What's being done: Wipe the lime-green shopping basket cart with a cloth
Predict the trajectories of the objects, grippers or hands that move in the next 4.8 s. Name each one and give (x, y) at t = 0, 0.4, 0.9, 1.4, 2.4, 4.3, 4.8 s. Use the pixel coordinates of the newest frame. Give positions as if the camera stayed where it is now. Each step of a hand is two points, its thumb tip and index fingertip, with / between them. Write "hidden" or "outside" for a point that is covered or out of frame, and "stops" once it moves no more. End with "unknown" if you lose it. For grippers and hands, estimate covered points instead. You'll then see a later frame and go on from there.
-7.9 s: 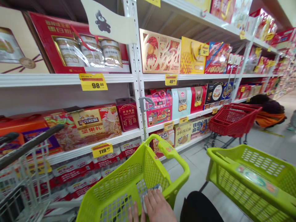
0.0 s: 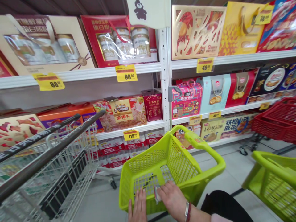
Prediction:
small grey-white cloth: (158, 194) (150, 197) (154, 196) (135, 206) (127, 208) hidden (164, 183)
lime-green shopping basket cart: (163, 173) (163, 174) (164, 173) (165, 174) (163, 174) (160, 174) (154, 174)
left hand: (147, 214)/(144, 190) (137, 221)/(130, 195) outside/(126, 196) outside/(127, 197) outside/(121, 200) outside/(117, 197) outside/(112, 198)
right hand: (160, 195)/(157, 192) (154, 201)/(151, 195) (158, 200)/(154, 194) (138, 211)/(137, 203) (130, 212)/(129, 208) (123, 213)/(122, 208) (169, 184)/(163, 183)

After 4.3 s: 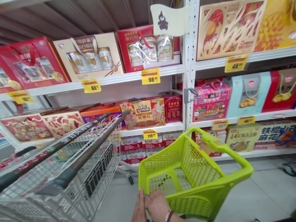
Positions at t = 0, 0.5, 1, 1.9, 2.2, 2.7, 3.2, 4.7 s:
small grey-white cloth: hidden (188, 186) (177, 189) (179, 189) (175, 192) (158, 196) (191, 189) (178, 202)
lime-green shopping basket cart: (181, 176) (175, 175) (173, 174) (173, 176) (175, 177) (173, 178) (173, 176) (170, 173)
left hand: outside/(140, 190) (134, 216)/(136, 190) (134, 212)/(136, 190) (134, 216)/(136, 191) (138, 213)/(136, 189) (143, 221)/(144, 194) (145, 218)/(144, 192) outside/(159, 192)
right hand: (147, 206)/(145, 200) (194, 187)/(188, 185) (180, 189)/(178, 188) (185, 194)/(178, 189) (181, 197)/(174, 190) (160, 205)/(156, 196) (198, 195)/(189, 189) (186, 212)/(179, 207)

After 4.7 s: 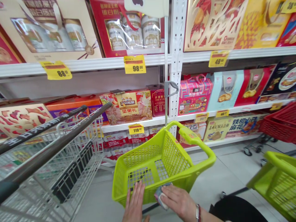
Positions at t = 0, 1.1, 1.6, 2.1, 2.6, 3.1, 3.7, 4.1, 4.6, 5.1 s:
small grey-white cloth: (161, 195) (180, 187) (181, 195) (177, 194) (168, 194) (163, 193) (155, 194) (169, 184) (157, 190) (172, 185)
left hand: (140, 218)/(143, 187) (137, 214)/(140, 186) (136, 215)/(138, 186) (136, 213)/(139, 185) (135, 210)/(138, 184) (135, 212)/(138, 185) (135, 211)/(138, 185) (137, 217)/(140, 185) (136, 214)/(139, 185) (137, 214)/(139, 184)
right hand: (168, 203)/(161, 200) (187, 196)/(180, 195) (185, 200)/(180, 202) (179, 200)/(177, 200) (172, 198)/(167, 195) (170, 199)/(164, 196) (163, 209)/(156, 206) (176, 194)/(168, 190) (161, 202)/(158, 199) (176, 198)/(172, 197)

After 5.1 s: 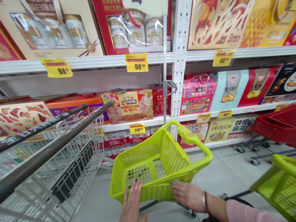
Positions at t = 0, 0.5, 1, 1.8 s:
small grey-white cloth: (173, 186) (153, 192) (138, 201) hidden
left hand: (137, 214)/(140, 184) (131, 217)/(133, 188) outside/(129, 194) outside/(131, 195)
right hand: (177, 199)/(173, 198) (158, 209)/(153, 207) (140, 220)/(138, 215) outside

